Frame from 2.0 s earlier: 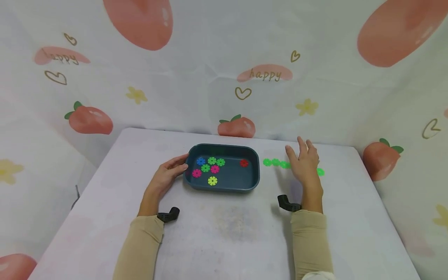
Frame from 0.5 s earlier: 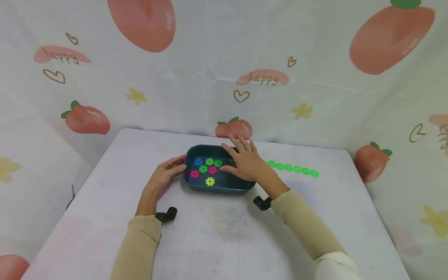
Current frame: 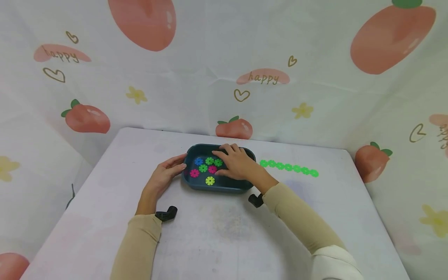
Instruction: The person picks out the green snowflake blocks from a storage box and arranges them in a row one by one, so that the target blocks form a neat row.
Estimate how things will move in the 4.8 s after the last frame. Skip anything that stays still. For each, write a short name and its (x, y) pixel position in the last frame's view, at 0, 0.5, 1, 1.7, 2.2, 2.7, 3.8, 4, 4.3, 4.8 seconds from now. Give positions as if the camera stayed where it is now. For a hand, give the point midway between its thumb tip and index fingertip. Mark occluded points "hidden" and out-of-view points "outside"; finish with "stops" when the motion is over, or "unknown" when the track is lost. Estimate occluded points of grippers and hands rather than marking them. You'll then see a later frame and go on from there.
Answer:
green snowflake block: (218, 163) (218, 163) (217, 163) (221, 171) (219, 168) (223, 162) (245, 156) (250, 155) (259, 156) (271, 157)
right hand: (211, 163) (210, 165) (210, 166) (216, 173) (216, 172) (218, 164) (240, 156) (244, 154) (256, 153) (270, 154)

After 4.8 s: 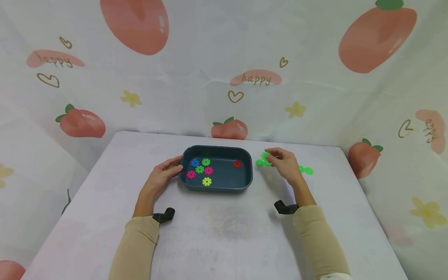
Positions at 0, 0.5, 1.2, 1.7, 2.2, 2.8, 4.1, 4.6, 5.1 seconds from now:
green snowflake block: (266, 156) (280, 159) (298, 162) (311, 164) (317, 168) (317, 170) hidden (317, 171) (317, 171)
right hand: (265, 153) (279, 157) (299, 160) (313, 162) (321, 167) (322, 169) (287, 147) unknown

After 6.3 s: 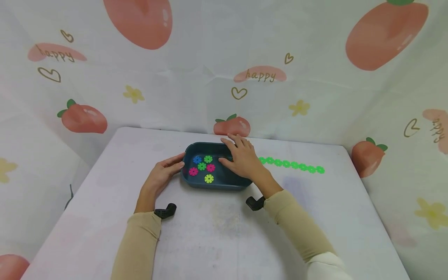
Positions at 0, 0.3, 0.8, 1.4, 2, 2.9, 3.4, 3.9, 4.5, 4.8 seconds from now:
green snowflake block: (202, 166) (202, 166) (202, 166) (202, 166) (202, 166) (200, 168) (200, 167) (206, 160) (220, 153) (228, 152)
right hand: (218, 150) (210, 153) (203, 156) (199, 160) (199, 167) (199, 169) (201, 170) (202, 160) (217, 153) (225, 151)

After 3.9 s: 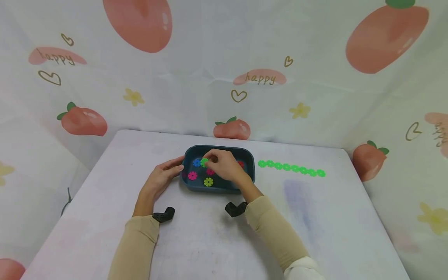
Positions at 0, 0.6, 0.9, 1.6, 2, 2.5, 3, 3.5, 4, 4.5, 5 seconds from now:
green snowflake block: (205, 163) (219, 156) (228, 154) (246, 154) (256, 157) (272, 159) (289, 163) (307, 162) (325, 165) (333, 170) (330, 172)
right hand: (201, 163) (217, 156) (225, 153) (244, 152) (255, 154) (272, 157) (289, 160) (309, 160) (328, 163) (337, 169) (334, 170)

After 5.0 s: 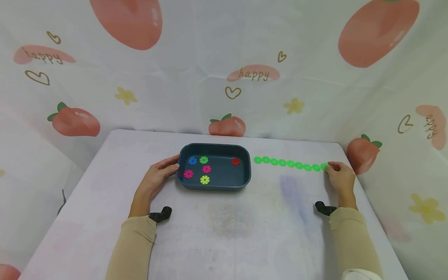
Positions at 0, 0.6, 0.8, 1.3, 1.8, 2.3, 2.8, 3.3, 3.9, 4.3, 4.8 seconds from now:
right hand: (328, 165) (328, 167) (329, 166) (322, 156) (308, 147) (292, 146) (276, 149) (262, 149) (245, 149) (234, 150) (220, 147)

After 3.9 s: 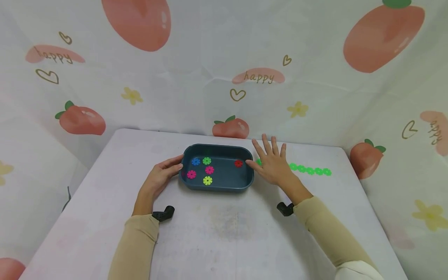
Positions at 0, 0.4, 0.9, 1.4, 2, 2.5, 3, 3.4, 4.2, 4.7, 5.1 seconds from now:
green snowflake block: (206, 161) (206, 161) (206, 161) (206, 161) (206, 161) (206, 161) (206, 162) (206, 164) (203, 159) (206, 155) (210, 148)
right hand: (249, 151) (238, 151) (224, 148) (210, 148) (198, 158) (199, 161) (202, 162) (201, 163) (198, 161) (200, 155) (205, 146)

